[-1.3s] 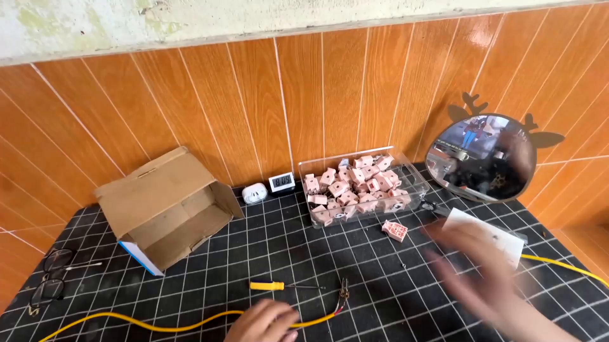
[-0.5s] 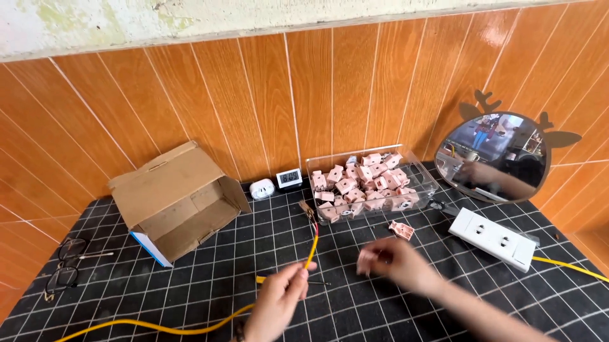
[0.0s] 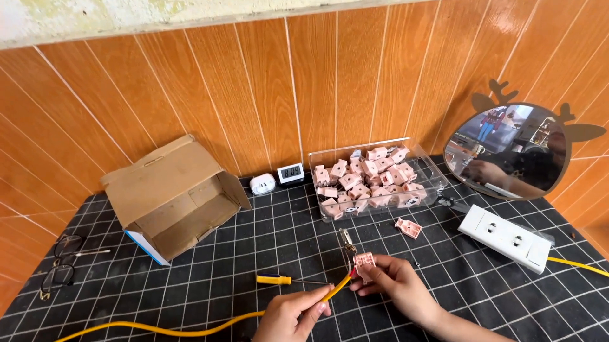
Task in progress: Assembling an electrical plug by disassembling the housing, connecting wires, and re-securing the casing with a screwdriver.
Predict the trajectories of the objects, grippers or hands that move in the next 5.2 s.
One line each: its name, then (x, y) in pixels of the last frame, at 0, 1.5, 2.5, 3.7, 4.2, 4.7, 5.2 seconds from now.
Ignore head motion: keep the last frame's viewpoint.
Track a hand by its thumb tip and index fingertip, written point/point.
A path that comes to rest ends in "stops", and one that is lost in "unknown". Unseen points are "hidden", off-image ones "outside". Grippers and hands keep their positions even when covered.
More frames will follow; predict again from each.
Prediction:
yellow electrical cable: (200, 332) outside outside outside outside (151, 341) outside
pink plug housing base: (364, 261) (367, 272) (354, 297) (352, 305) stops
pink plug housing cover: (409, 228) (409, 228) (409, 228) hidden hidden (355, 252) (301, 282)
left hand: (326, 304)/(333, 283) (328, 321)/(346, 301) (343, 296)/(343, 278) (400, 233)/(435, 228) (385, 246)/(391, 240) (354, 261)/(365, 240) (300, 272)/(301, 289)
right hand: (364, 266)/(350, 270) (367, 269)/(354, 266) (354, 290)/(339, 297) (348, 297)/(343, 311) (346, 302)/(342, 312) (345, 300)/(343, 315) (348, 298)/(340, 307)

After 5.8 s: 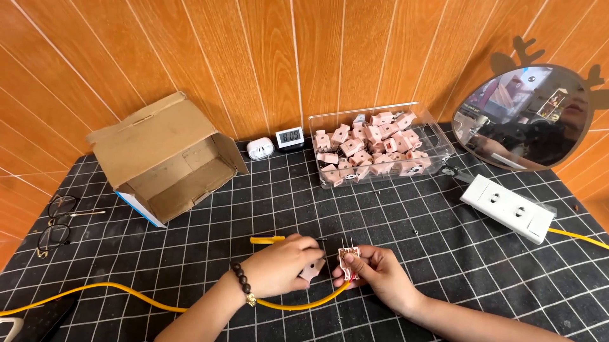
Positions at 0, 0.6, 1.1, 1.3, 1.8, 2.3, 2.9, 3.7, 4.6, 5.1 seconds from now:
yellow electrical cable: (176, 310) (185, 310) (187, 306) (187, 302) (157, 297) (158, 298) (187, 301) (188, 300) (186, 296) (181, 296)
pink plug housing base: (349, 262) (356, 265) (357, 263) (360, 264) (346, 297) (346, 286) (352, 261) (351, 261) (348, 261) (337, 255)
pink plug housing cover: (311, 270) (349, 265) (350, 261) (355, 264) (348, 293) (349, 282) (352, 257) (350, 257) (355, 264) (344, 258)
left hand: (308, 286)/(323, 258) (354, 288)/(352, 250) (354, 281)/(355, 248) (356, 284)/(361, 252) (366, 208)/(387, 197) (356, 218)/(360, 222) (345, 259)/(343, 258) (343, 266)/(339, 264) (349, 271)/(347, 252) (340, 261)/(337, 243)
right hand: (347, 256)/(338, 264) (345, 262)/(335, 270) (354, 267)/(338, 257) (347, 270)/(344, 269) (337, 311)/(332, 293) (339, 301)/(332, 288) (342, 268)/(335, 263) (340, 273)/(331, 257) (345, 286)/(353, 225) (417, 231)/(422, 238)

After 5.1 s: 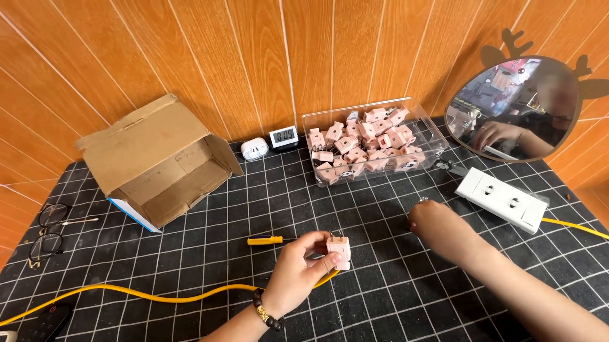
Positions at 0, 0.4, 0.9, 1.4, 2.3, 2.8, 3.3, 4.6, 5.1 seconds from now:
yellow electrical cable: (181, 300) (182, 307) (188, 309) (184, 306) (172, 293) (190, 291) (189, 290) (185, 285) (184, 287)
pink plug housing base: (337, 252) (343, 258) (354, 274) (341, 257) (358, 234) (355, 236) stops
pink plug housing cover: (344, 255) (351, 259) (363, 276) (350, 259) (360, 236) (357, 237) (355, 238) (354, 238) (355, 243)
yellow-handled screwdriver: (273, 240) (273, 240) (273, 240) (273, 240) (282, 216) (303, 262) (306, 260) (331, 260) (328, 268)
left hand: (340, 258)/(336, 240) (346, 265)/(344, 246) (356, 280)/(355, 261) (344, 263)/(339, 244) (275, 211)/(287, 215) (322, 254)/(308, 258) (322, 252)/(310, 255) (337, 279)/(326, 253) (340, 274)/(315, 271)
right hand: (415, 225)/(420, 232) (383, 228)/(378, 230) (356, 272)/(346, 268) (357, 263)/(344, 255) (357, 245)/(353, 239) (353, 249)/(350, 241) (351, 250)/(352, 241) (350, 250)/(354, 243) (350, 255)/(359, 248)

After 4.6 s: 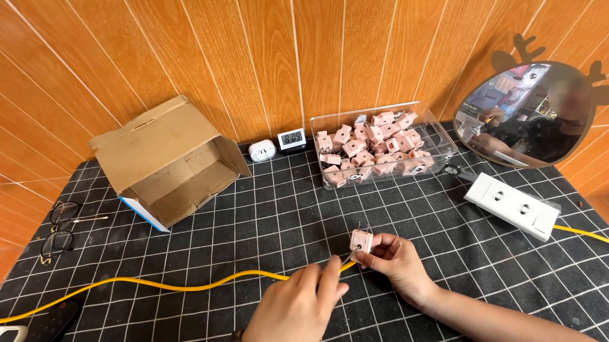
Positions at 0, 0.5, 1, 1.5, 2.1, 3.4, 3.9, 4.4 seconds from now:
yellow electrical cable: (190, 289) (189, 290) (189, 292) (190, 291) (189, 292) (190, 294) (190, 295) (175, 295)
yellow-handled screwdriver: (339, 267) (335, 276) (343, 282) (341, 274) (331, 278) (341, 266) (299, 244) (273, 230)
left hand: (345, 287)/(334, 260) (348, 282)/(322, 277) (338, 290)/(334, 308) (333, 289)/(334, 274) (327, 292)/(334, 272) (347, 286)/(341, 260) (327, 270)/(333, 260) (277, 237)/(282, 224)
right hand: (357, 257)/(361, 250) (356, 262)/(366, 254) (356, 262)/(365, 256) (355, 261)/(366, 256) (356, 260)/(366, 255) (356, 259)/(365, 255) (355, 259)/(364, 256) (364, 256)/(349, 228)

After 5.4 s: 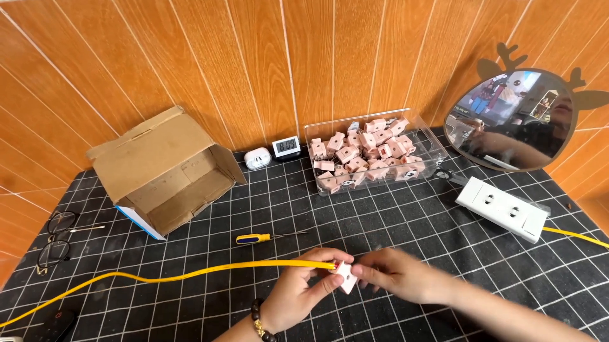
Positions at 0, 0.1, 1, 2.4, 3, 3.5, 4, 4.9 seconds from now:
yellow electrical cable: (181, 276) (180, 277) (175, 283) (169, 311) stops
pink plug housing base: (344, 277) (339, 275) (332, 262) (325, 279) stops
pink plug housing cover: (347, 277) (343, 274) (337, 262) (329, 277) stops
white power strip: (501, 207) (501, 207) (362, 269) (347, 281) stops
left hand: (344, 277)/(351, 260) (339, 272)/(346, 258) (332, 264)/(336, 248) (327, 314)/(328, 260) (329, 311)/(327, 257) (330, 309)/(330, 259) (327, 312)/(329, 258) (328, 314)/(329, 259)
right hand: (353, 273)/(359, 288) (379, 274)/(379, 240) (376, 298)/(356, 246) (356, 305)/(340, 254) stops

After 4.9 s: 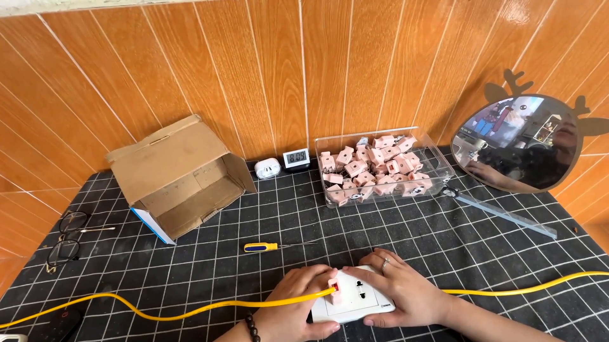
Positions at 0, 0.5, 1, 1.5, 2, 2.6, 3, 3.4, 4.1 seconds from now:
left hand: (334, 328)/(336, 272) (334, 327)/(336, 266) (335, 327)/(335, 263) (335, 327)/(332, 260) (336, 325)/(331, 260) (335, 326)/(332, 261) (334, 326)/(335, 264) stops
right hand: (364, 322)/(346, 268) (364, 322)/(346, 267) (365, 321)/(348, 260) (364, 322)/(355, 253) (365, 321)/(350, 259) (364, 323)/(349, 260) (365, 321)/(348, 262) (365, 321)/(345, 269) (365, 321)/(348, 262)

